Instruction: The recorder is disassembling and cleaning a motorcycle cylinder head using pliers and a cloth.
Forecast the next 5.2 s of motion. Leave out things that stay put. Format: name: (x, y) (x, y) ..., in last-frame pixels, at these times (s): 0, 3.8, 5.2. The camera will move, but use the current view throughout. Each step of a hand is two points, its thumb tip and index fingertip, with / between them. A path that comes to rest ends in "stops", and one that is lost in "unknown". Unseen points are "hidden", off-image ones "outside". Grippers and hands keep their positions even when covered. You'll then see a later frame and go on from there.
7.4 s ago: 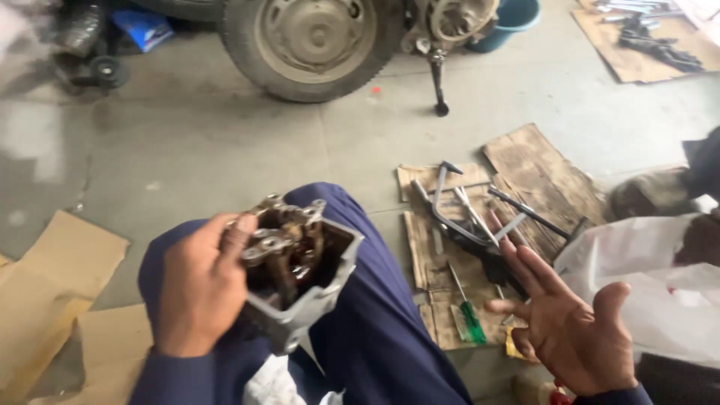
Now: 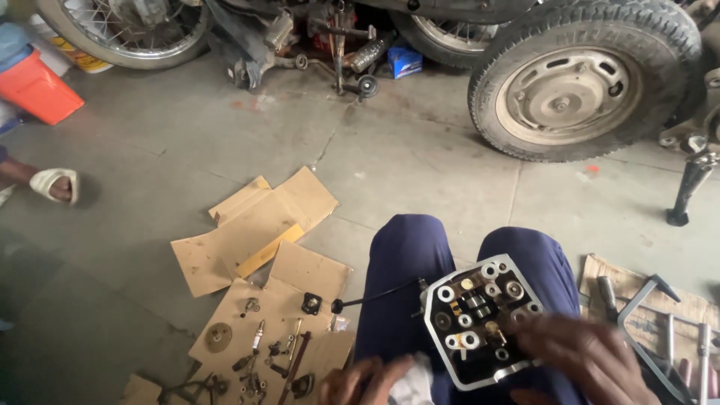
metal motorcycle cylinder head: (481, 321) (506, 257) (498, 258)

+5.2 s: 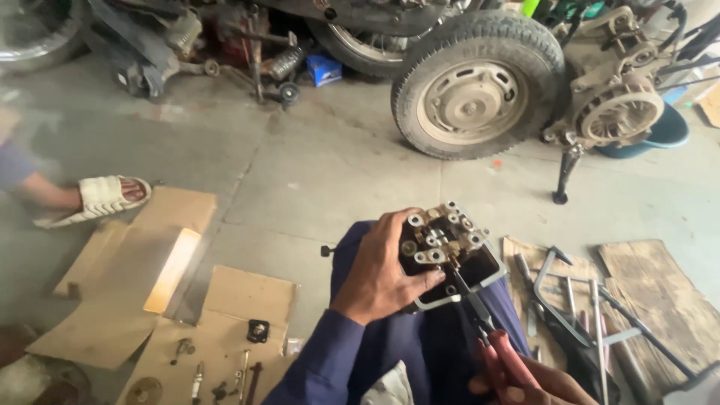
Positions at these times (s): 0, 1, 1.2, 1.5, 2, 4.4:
red-handled pliers: (491, 335) (489, 348) (487, 347) (487, 348) (475, 348) (581, 334)
left hand: (440, 275)/(417, 210) (436, 275)/(412, 213) (437, 274)/(411, 210) (438, 273)/(412, 210) (437, 272)/(411, 209) (434, 281)/(401, 211)
right hand: (514, 384)/(492, 352) (512, 362)/(492, 359) (507, 370)/(493, 367) (507, 362)/(480, 373) (493, 346)/(470, 389) (582, 352)/(565, 343)

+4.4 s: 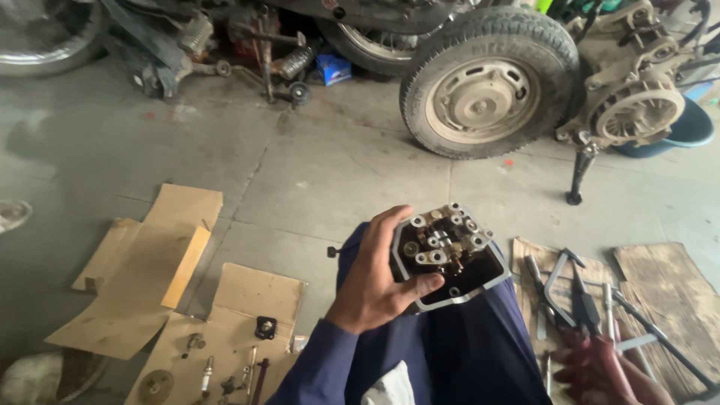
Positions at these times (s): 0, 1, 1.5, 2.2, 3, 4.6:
red-handled pliers: (596, 337) hidden hidden (582, 372) stops
right hand: (597, 356)/(580, 347) (586, 320)/(582, 308) unknown

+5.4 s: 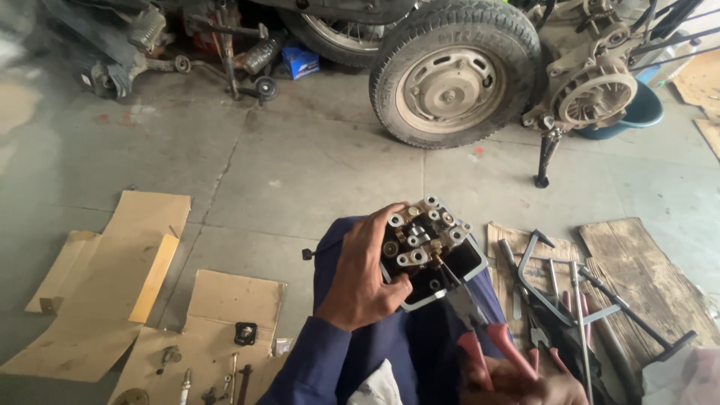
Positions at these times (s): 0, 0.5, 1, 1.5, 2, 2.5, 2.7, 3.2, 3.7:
red-handled long-nose pliers: (477, 332) (476, 331) (487, 330) (472, 347) (472, 335) stops

